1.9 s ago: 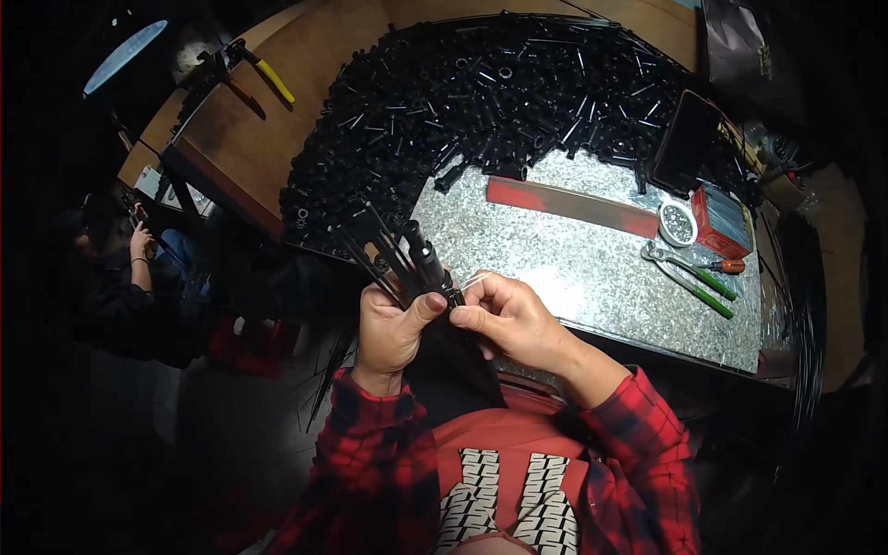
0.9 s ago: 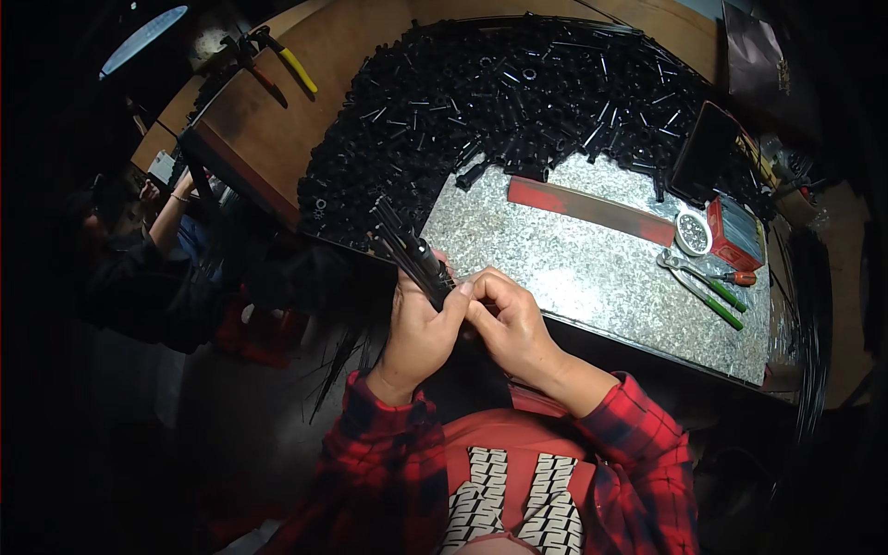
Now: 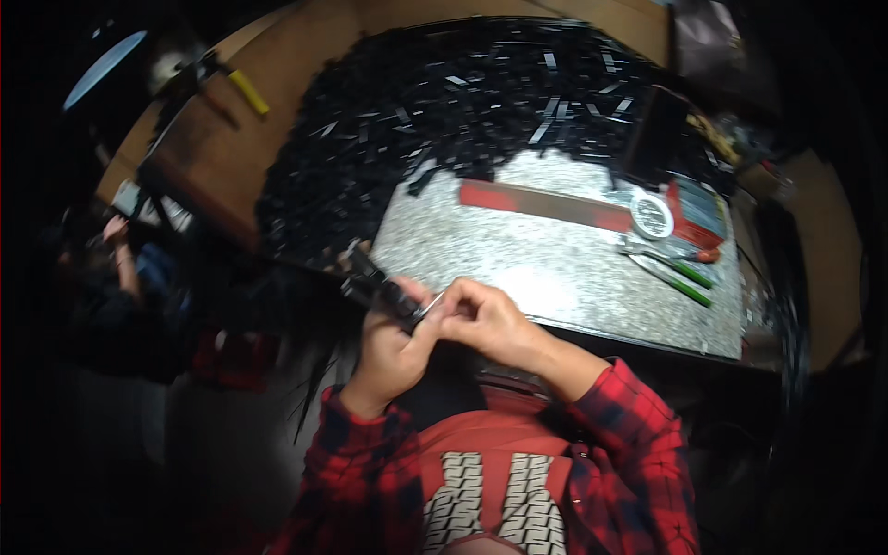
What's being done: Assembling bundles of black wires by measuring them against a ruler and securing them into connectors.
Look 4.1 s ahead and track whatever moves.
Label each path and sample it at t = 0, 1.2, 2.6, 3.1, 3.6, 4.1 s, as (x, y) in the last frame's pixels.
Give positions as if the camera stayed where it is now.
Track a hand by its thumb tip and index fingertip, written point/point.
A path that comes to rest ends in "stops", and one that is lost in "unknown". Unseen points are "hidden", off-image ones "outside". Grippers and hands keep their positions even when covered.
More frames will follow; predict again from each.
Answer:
bundle of black wire ribs with tubular connector: (404, 308) (406, 312) (453, 325) (455, 311) (464, 303) (457, 303)
green-handled pincers: (666, 268) (627, 266) (521, 381) (518, 377) (527, 369) (521, 352)
left hand: (435, 311)/(424, 301) (451, 312)/(440, 314) (488, 379)/(485, 335) (487, 371)/(487, 324) (497, 354)/(487, 308) (490, 353)/(483, 294)
right hand: (433, 324)/(445, 316) (642, 292)/(653, 285) (546, 432)/(545, 413) (547, 401)/(547, 401) (569, 361)/(566, 392) (557, 384)/(544, 382)

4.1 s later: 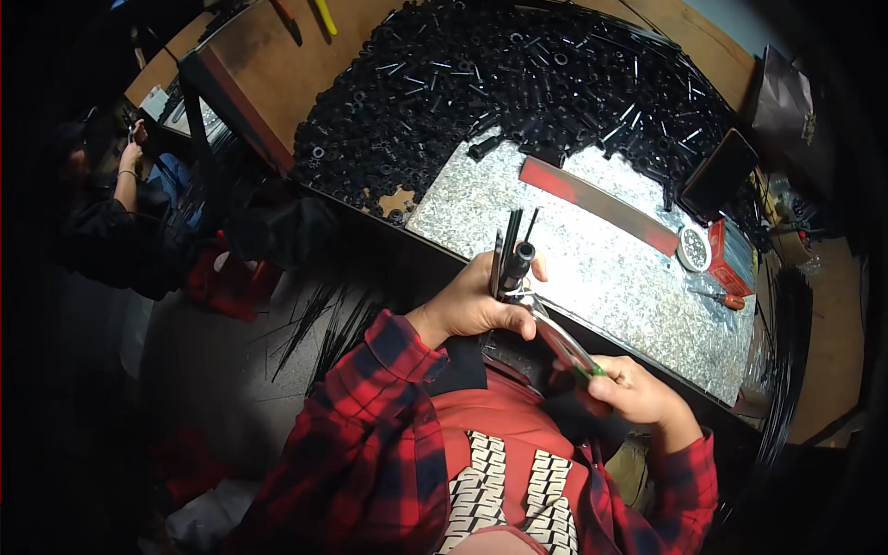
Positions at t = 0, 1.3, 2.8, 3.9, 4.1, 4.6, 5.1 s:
bundle of black wire ribs with tubular connector: (511, 280) (530, 303) (531, 324) (530, 313) (527, 318) (530, 315) (507, 292)
green-handled pincers: (566, 348) (593, 346) (563, 322) (581, 296) (565, 318) (573, 309) (608, 288)
left hand: (535, 341)/(536, 279) (559, 357)/(536, 298) (554, 345)/(547, 336) (544, 329)/(548, 321) (546, 330)/(552, 324) (545, 331)/(548, 325) (540, 319)/(523, 312)
right hand: (583, 388)/(566, 382) (628, 349)/(645, 348) (562, 337)/(568, 327) (556, 327)/(566, 320) (549, 333)/(560, 325) (554, 327)/(563, 324) (580, 330)/(600, 301)

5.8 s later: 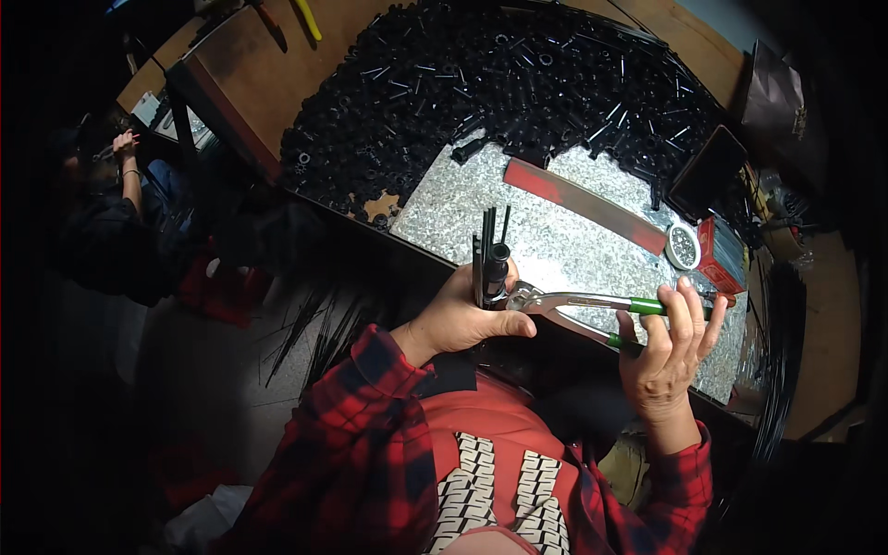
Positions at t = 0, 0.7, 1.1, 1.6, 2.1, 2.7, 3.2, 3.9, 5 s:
bundle of black wire ribs with tubular connector: (491, 282) (491, 299) (497, 328) (508, 300) (517, 299) (511, 298) (505, 298) (522, 350) (517, 318)
green-handled pincers: (590, 314) (568, 350) (560, 398) (565, 374) (571, 365) (562, 350) (620, 307) (659, 229) (638, 298)
left hand: (533, 333)/(504, 297) (513, 358)/(499, 308) (513, 396)/(536, 344) (522, 359)/(532, 324) (535, 358)/(545, 321) (538, 360)/(540, 313) (540, 344)/(534, 291) (546, 396)/(550, 343) (552, 365)/(547, 295)
right hand: (632, 312)/(651, 313) (591, 385)/(608, 352) (571, 465)/(567, 446) (570, 431)/(586, 387) (584, 405)/(592, 358) (569, 376)/(573, 359) (634, 321)/(638, 318) (686, 250)/(683, 248) (572, 315)/(571, 308)

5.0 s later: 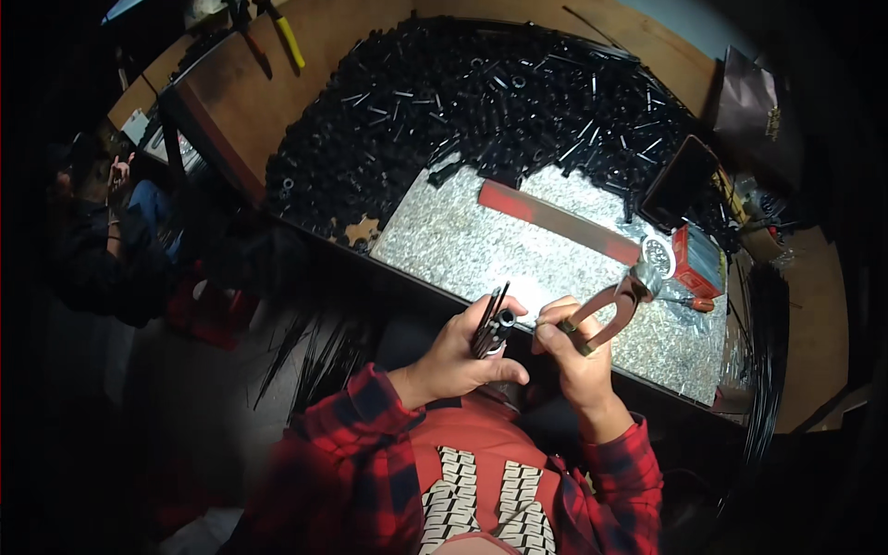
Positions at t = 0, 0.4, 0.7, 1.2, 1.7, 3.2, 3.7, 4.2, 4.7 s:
bundle of black wire ribs with tubular connector: (491, 336) (494, 338) (497, 335) (500, 335) (493, 332) (392, 310) (426, 310) (442, 310) (441, 312)
green-handled pincers: (608, 311) (586, 339) (589, 338) (587, 333) (584, 344) (490, 340) (502, 342) (513, 342) (504, 347)
left hand: (527, 379)/(519, 313) (522, 390)/(518, 313) (526, 383)/(520, 307) (524, 387)/(518, 307) (521, 378)/(514, 302) (411, 345)/(448, 288) (455, 351)/(477, 315) (483, 354)/(484, 319) (484, 358)/(479, 314)
right hand: (544, 331)/(543, 324) (512, 348)/(516, 347) (514, 348)/(517, 346) (514, 348)/(515, 343) (507, 345)/(510, 342) (539, 374)/(509, 318) (547, 361)/(515, 317) (562, 359)/(526, 313) (548, 382)/(521, 319)

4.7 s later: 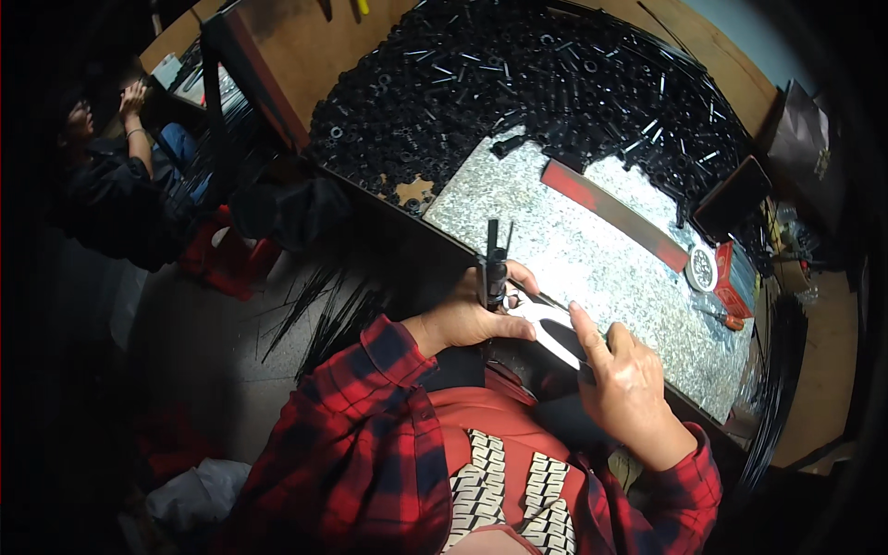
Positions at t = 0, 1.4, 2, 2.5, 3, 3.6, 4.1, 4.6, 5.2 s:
bundle of black wire ribs with tubular connector: (494, 287) (431, 260) (624, 374) (561, 353) (606, 344) (591, 338) (611, 323) (605, 318) (614, 316)
green-handled pincers: (558, 333) (648, 311) stops
small round black connector: hidden hidden hidden hidden hidden hidden hidden (601, 176) (628, 200)
left hand: (533, 342)/(531, 295) (342, 201)/(425, 206) (565, 384)/(555, 397) (653, 265)/(655, 215) (659, 279)/(664, 275) (638, 254)/(653, 240) (405, 180)/(399, 167) (589, 182)/(595, 162) (610, 207)/(632, 178)
right hand: (591, 375)/(580, 308) (566, 391)/(571, 381) (639, 385)/(639, 367) (528, 387)/(535, 373) (618, 319)/(629, 318) (633, 293)/(625, 282) (656, 264)/(649, 274) (635, 267)/(629, 262) unknown

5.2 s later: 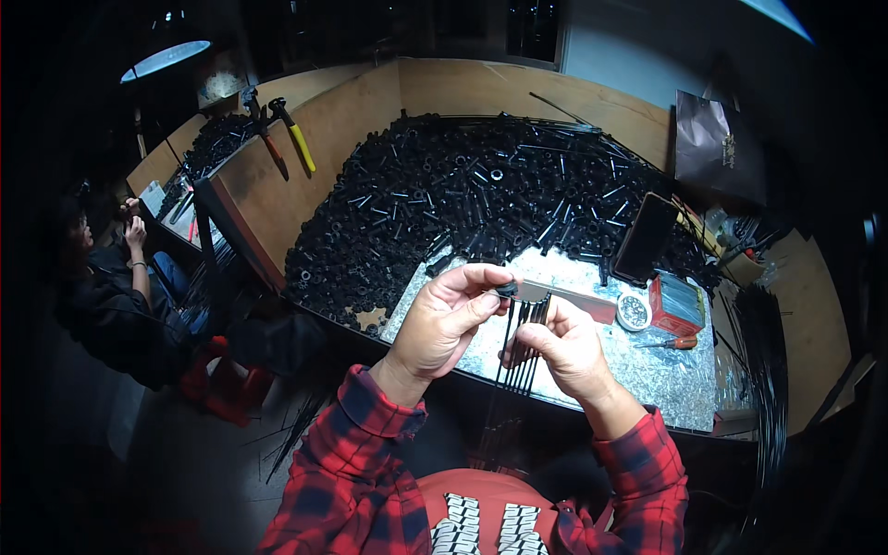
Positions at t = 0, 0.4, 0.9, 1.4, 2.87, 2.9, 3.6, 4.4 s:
bundle of black wire ribs with tubular connector: (518, 375) (515, 373) (509, 379) (505, 380) (482, 372) (482, 373) (459, 372) (455, 388)
small round black connector: (505, 289) (509, 293) (510, 296) (514, 307) (477, 318) (477, 321) (456, 335) (434, 339)
left hand: (492, 298)/(504, 271) (502, 309)/(515, 280) (505, 305)/(515, 283) (497, 308)/(508, 292) (488, 331)/(487, 301) (486, 332)/(486, 303) (463, 346)/(469, 327) (463, 351)/(447, 313)

